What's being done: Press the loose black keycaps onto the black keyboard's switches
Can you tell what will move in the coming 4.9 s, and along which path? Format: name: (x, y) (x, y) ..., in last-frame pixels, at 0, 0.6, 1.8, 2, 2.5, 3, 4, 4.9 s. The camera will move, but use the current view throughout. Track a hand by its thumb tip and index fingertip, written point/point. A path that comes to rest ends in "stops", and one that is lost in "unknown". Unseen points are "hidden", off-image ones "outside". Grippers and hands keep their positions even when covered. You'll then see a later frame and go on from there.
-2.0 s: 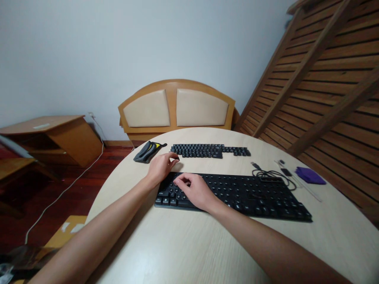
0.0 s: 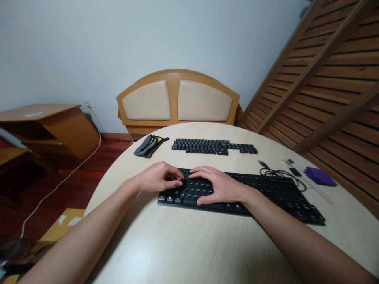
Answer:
black keycap: (183, 181) (184, 189) (183, 191) (184, 191) (183, 192) (183, 193) (180, 184) (178, 191)
left hand: (181, 185)/(184, 183) (183, 192)/(187, 190) (184, 196)/(186, 193) (183, 196)/(185, 192) (183, 198)/(185, 193) (182, 196)/(185, 194) (179, 183)/(185, 179) (177, 187)/(185, 179)
right hand: (198, 206)/(189, 178) (197, 205)/(190, 183) (197, 206)/(191, 183) (197, 206)/(191, 183) (197, 205)/(191, 183) (197, 206)/(190, 183) (184, 196)/(182, 188) (183, 192)/(181, 192)

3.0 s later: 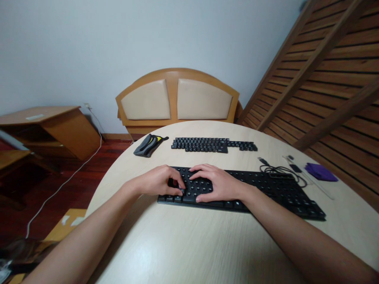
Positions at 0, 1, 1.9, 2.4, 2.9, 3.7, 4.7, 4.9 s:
black keycap: (182, 191) (180, 183) (178, 190) (177, 189) (179, 190) stops
left hand: (182, 194)/(185, 192) (178, 182)/(184, 177) (177, 186)/(185, 178) (176, 186)/(185, 177) (177, 190)/(185, 176) (177, 190)/(185, 176) (179, 190)/(185, 177) (182, 188)/(185, 177)
right hand: (197, 204)/(190, 182) (184, 195)/(182, 186) stops

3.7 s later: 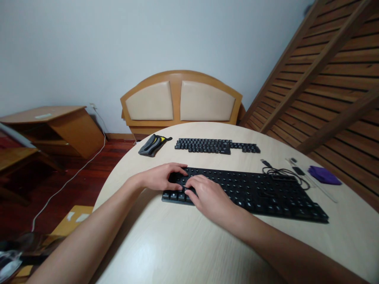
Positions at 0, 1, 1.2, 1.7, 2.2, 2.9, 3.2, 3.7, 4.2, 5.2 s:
black keycap: (190, 151) (190, 151) (190, 151) (190, 151) (190, 150) (196, 176) (195, 178) (195, 179) (194, 178) (192, 187)
left hand: (181, 189)/(188, 176) (183, 189)/(189, 176) (185, 187)/(188, 177) (187, 190)/(187, 177) (186, 189)/(187, 177) (188, 187)/(188, 176) (191, 185)/(191, 176) (193, 181)/(193, 178) (193, 181)/(194, 178) (191, 191)/(195, 188)
right hand: (187, 191)/(186, 190) (187, 192)/(186, 191) (187, 192)/(185, 188) (196, 158)/(194, 156) (192, 153)/(191, 150) (198, 178)/(196, 175) (197, 180)/(195, 177) (198, 181)/(195, 178) stops

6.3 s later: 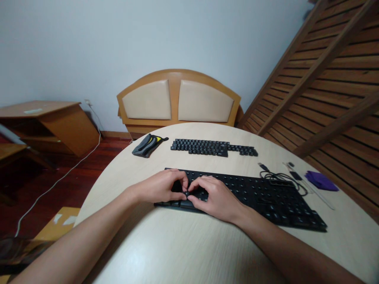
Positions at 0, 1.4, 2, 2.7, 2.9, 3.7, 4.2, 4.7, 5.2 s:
left hand: (186, 198)/(186, 191) (180, 201)/(187, 183) (179, 216)/(191, 182) (179, 216)/(190, 182) (179, 215)/(190, 175) unknown
right hand: (191, 196)/(189, 192) (189, 199)/(186, 200) (189, 198)/(186, 203) (189, 199)/(186, 203) (190, 199)/(186, 203) (189, 199)/(187, 202) (189, 197)/(187, 201) (188, 197)/(186, 200) (190, 192)/(188, 194)

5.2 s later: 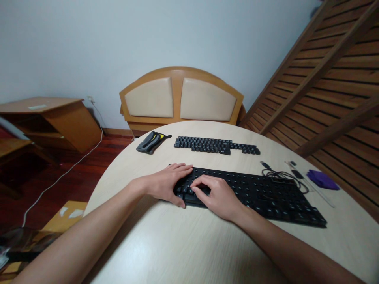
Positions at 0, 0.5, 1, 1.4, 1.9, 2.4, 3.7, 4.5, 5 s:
black keycap: (193, 149) (193, 149) (193, 149) (193, 149) (193, 148) (198, 161) (198, 183) (197, 189) (195, 190)
left hand: (184, 210)/(194, 169) (189, 201)/(194, 169) (188, 200)/(195, 170) (188, 201)/(194, 169) (188, 200)/(193, 169) (191, 199)/(195, 169) (192, 195)/(195, 170) stops
right hand: (194, 187)/(192, 189) (193, 191)/(191, 192) (194, 188)/(190, 187) (200, 162)/(199, 160) (194, 152)/(192, 148) (199, 163)/(197, 160) (201, 185)/(195, 182) (199, 189)/(194, 187) (199, 192)/(195, 189)

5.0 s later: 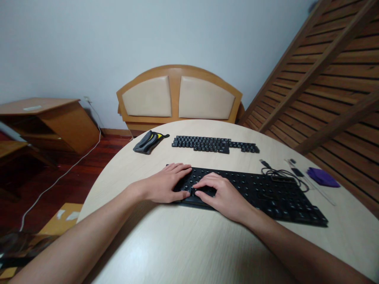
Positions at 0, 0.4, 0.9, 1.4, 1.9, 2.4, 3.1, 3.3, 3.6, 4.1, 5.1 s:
left hand: (189, 195)/(193, 169) (189, 195)/(193, 169) (189, 195)/(193, 170) (188, 196)/(192, 169) (191, 194)/(192, 168) (193, 194)/(192, 167) (193, 194)/(191, 167) (193, 195)/(191, 167) (193, 195)/(194, 170) (193, 196)/(192, 175) (188, 175)/(188, 164)
right hand: (197, 192)/(193, 189) (197, 193)/(192, 190) (196, 195)/(192, 191) (197, 194)/(193, 192) (197, 195)/(195, 194) (197, 195)/(194, 195) stops

